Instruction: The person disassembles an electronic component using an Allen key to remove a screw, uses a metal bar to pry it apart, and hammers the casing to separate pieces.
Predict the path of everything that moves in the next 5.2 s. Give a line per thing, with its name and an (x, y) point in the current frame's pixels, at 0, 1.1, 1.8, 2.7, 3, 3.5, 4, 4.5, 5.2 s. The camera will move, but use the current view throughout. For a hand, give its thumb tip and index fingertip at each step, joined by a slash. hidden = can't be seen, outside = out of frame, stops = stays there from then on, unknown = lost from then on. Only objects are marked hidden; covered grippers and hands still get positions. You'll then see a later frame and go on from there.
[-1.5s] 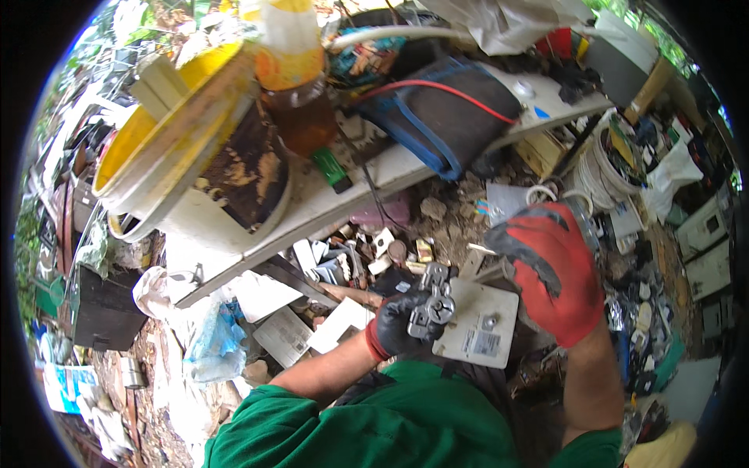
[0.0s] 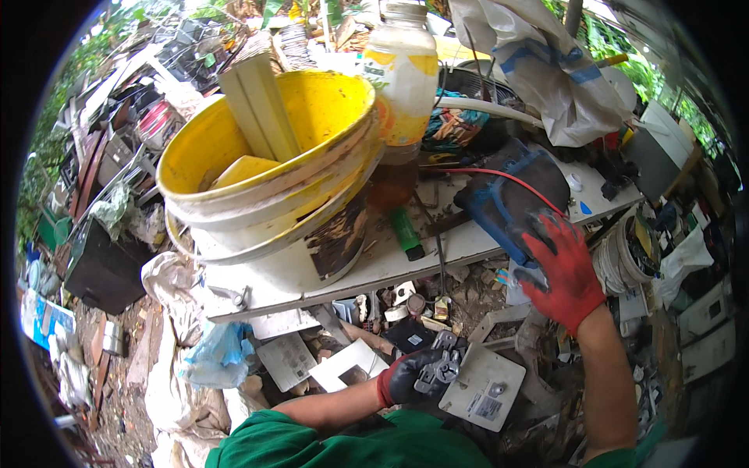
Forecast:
grey metal mounting bracket: (439, 369) (449, 362) (449, 362) (449, 364) (444, 359) (479, 383) (477, 384) (475, 380) (481, 379)
long silver Allen key: hidden hidden hidden (497, 125) (605, 246) (523, 434) (532, 431) (518, 415) (533, 417)
left hand: (443, 352)/(462, 347) (442, 352)/(463, 352) (449, 349)/(469, 348) (447, 351)/(467, 349) (445, 348)/(471, 340) (483, 372)/(504, 364) (475, 376)/(493, 366) (471, 379)/(482, 368) (475, 367)/(508, 363)
right hand: (535, 275)/(528, 236) (450, 176)/(440, 169) (433, 177)/(441, 163) (568, 86)/(542, 89) (664, 265)/(661, 222) (570, 455)/(563, 443) (554, 444)/(552, 420) (534, 443)/(539, 422) (552, 444)/(548, 430)

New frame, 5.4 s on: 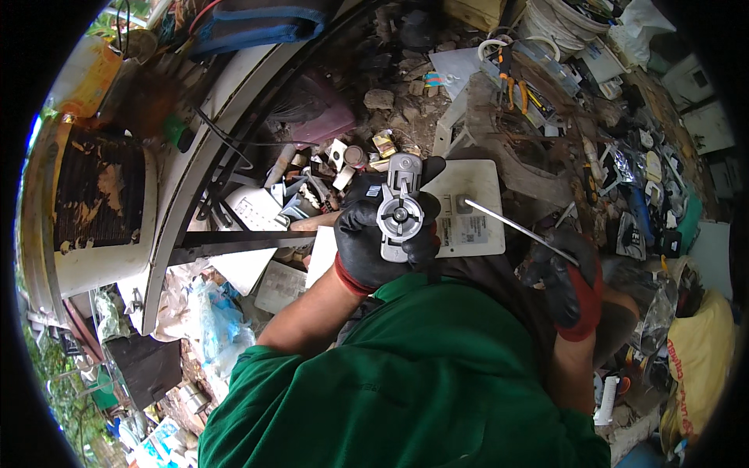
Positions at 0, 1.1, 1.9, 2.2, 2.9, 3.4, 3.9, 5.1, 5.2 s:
grey metal mounting bracket: (400, 211) (437, 213) (449, 222) (454, 221) (371, 192) (397, 212) (583, 207) hidden hidden
long silver Allen key: (522, 230) (511, 243) (475, 258) (479, 231) (483, 152) hidden hidden hidden hidden
left hand: (374, 202)/(436, 167) (426, 236)/(445, 170) (428, 199)/(465, 200) (439, 209)/(456, 189) (359, 185)/(384, 178) (368, 191)/(403, 181) (610, 105)/(591, 42) unknown
right hand: (566, 262)/(554, 237) (469, 281)/(496, 201) (471, 274)/(483, 217) (487, 267)/(502, 202) (503, 220)/(480, 164) (427, 133)/(436, 38) (577, 235)/(591, 210) (636, 314)/(635, 300) (632, 317)/(632, 303)

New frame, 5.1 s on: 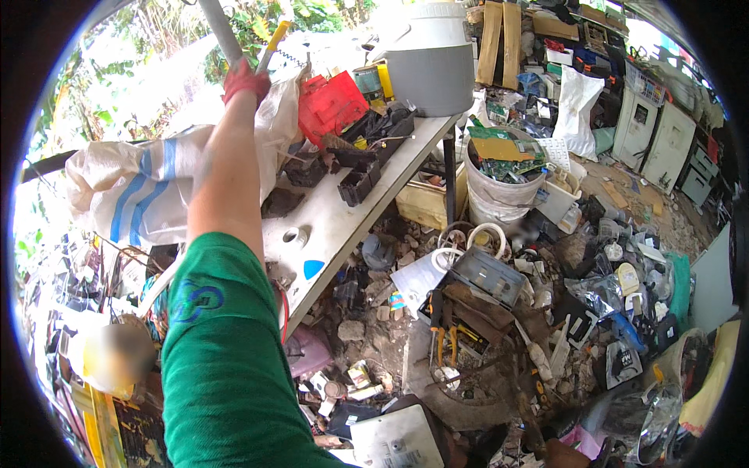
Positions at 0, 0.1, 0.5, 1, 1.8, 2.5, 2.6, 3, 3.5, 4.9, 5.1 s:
grey metal mounting bracket: hidden hidden hidden hidden (585, 458) outside outside outside (394, 461) (379, 446) (378, 446)
white square plastic casing: (394, 441) (394, 441) (394, 441) (394, 441) (394, 441) outside outside stops
metal bar with yellow handle: (266, 58) (261, 78) (273, 85) (208, 22) outside (461, 445) (475, 437) (477, 446) (520, 439) (457, 461) (457, 463)
left hand: (264, 77)/(242, 73) (252, 103)/(228, 102) (258, 131)/(250, 130) (232, 76)/(222, 74) outside outside outside outside/(437, 467) (382, 457)/(421, 437) (367, 438)/(389, 426) (368, 436)/(389, 428)
right hand: (612, 462)/(614, 448) (610, 464)/(612, 449) (579, 446)/(588, 430) (572, 464)/(585, 448) outside/(601, 445) outside outside outside outside outside outside

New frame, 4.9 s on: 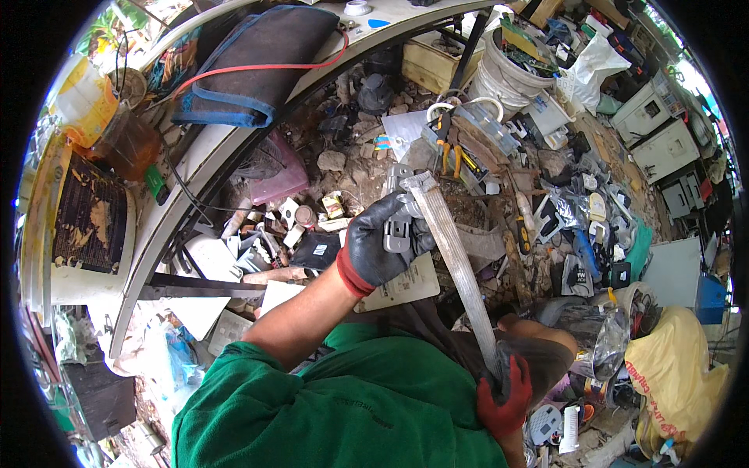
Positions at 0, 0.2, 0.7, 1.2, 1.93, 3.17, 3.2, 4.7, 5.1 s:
grey metal mounting bracket: (399, 213) (399, 213) (396, 211) (398, 212) (394, 213) (379, 220) (379, 219) (394, 201) (330, 206)
metal bar with yellow handle: (459, 271) (459, 273) (456, 276) (458, 277) (446, 287) (465, 272) (463, 272) (450, 270) (465, 318)
left hand: (389, 198)/(416, 187) (391, 196)/(417, 188) (387, 191)/(420, 179) (380, 182)/(420, 176) (382, 185)/(415, 176) (378, 185)/(417, 170) (380, 185)/(416, 168) (402, 173)/(446, 154) (333, 185)/(353, 173)
right hand: (483, 384)/(508, 359) (483, 386)/(510, 361) (482, 385)/(508, 359) (483, 386)/(511, 360) (481, 388)/(509, 365) (486, 386)/(506, 357) (483, 388)/(503, 358) (468, 385)/(496, 352) (482, 403)/(505, 375)

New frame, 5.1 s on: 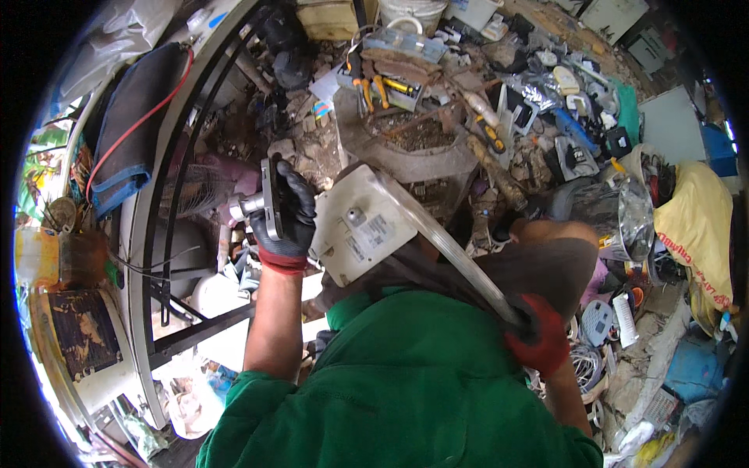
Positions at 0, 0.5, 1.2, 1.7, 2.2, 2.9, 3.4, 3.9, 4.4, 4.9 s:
grey metal mounting bracket: (262, 201) (346, 199) (584, 263) (552, 290) (533, 304) (584, 340) (560, 327) (591, 336) hidden hidden
metal bar with yellow handle: (451, 252) (496, 311) (521, 350) stops
light green plastic bag: hidden hidden (587, 329) (587, 329) (607, 301) (618, 320) (611, 312) (620, 300) (616, 288) (610, 282)
left hand: (257, 180)/(268, 160) (348, 178)/(369, 164) (582, 240)/(589, 223) (576, 281)/(587, 269) (576, 273)/(582, 264) (577, 264)/(586, 254) (579, 256)/(570, 250) (589, 250)/(589, 253) (585, 250)/(586, 245) (600, 259)/(605, 256)
right hand: (508, 337)/(522, 299) (525, 370)/(533, 338) (601, 275)/(595, 238) (544, 290)/(541, 283) (538, 295)/(532, 294) (581, 347)/(588, 332) (558, 335)/(558, 315) (596, 337)/(596, 313) (566, 273)/(565, 263) (581, 298)/(581, 301)

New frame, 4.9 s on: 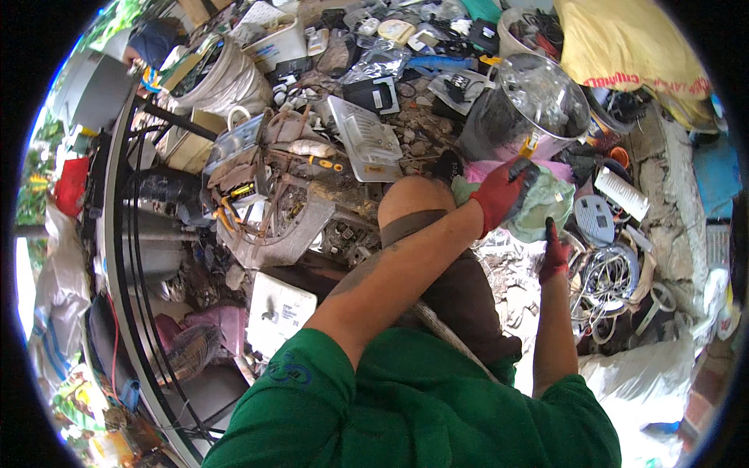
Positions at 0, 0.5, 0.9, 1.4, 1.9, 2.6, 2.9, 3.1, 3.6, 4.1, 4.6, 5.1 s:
white square plastic casing: (279, 312) (279, 312) (279, 312) (279, 312) (278, 320) (264, 313) (242, 328) (249, 326) (270, 320) (294, 314) (257, 302) (255, 249)
metal bar with yellow handle: (451, 339) (451, 339) (451, 339) (451, 339) (427, 310) (354, 251) (285, 189) (246, 156) (249, 148) (263, 150) stops
light green plastic bag: (538, 201) (468, 93) (443, 87) (369, 142) stops
claw hammer with wooden handle: (328, 191) (328, 191) (328, 191) (328, 191) (328, 191) (328, 191) (328, 191) (328, 191) (328, 191) (328, 191) (328, 191) (343, 184)
left hand: (526, 175)/(531, 166) (427, 31)/(441, 30) (424, 90)/(420, 88) (300, 320)/(303, 306) (263, 337)/(237, 320) (250, 329)/(240, 317) (227, 341)/(232, 319) unknown
right hand: (547, 220)/(554, 219) (516, 98)/(501, 83) (470, 119)/(468, 111) (498, 163)/(493, 152) (492, 371)/(487, 316) (434, 324)/(420, 269) (304, 203)/(287, 163) (275, 161)/(261, 132) (278, 148)/(265, 121) (307, 301)/(293, 287) (305, 284)/(289, 275) (362, 208)/(362, 172)

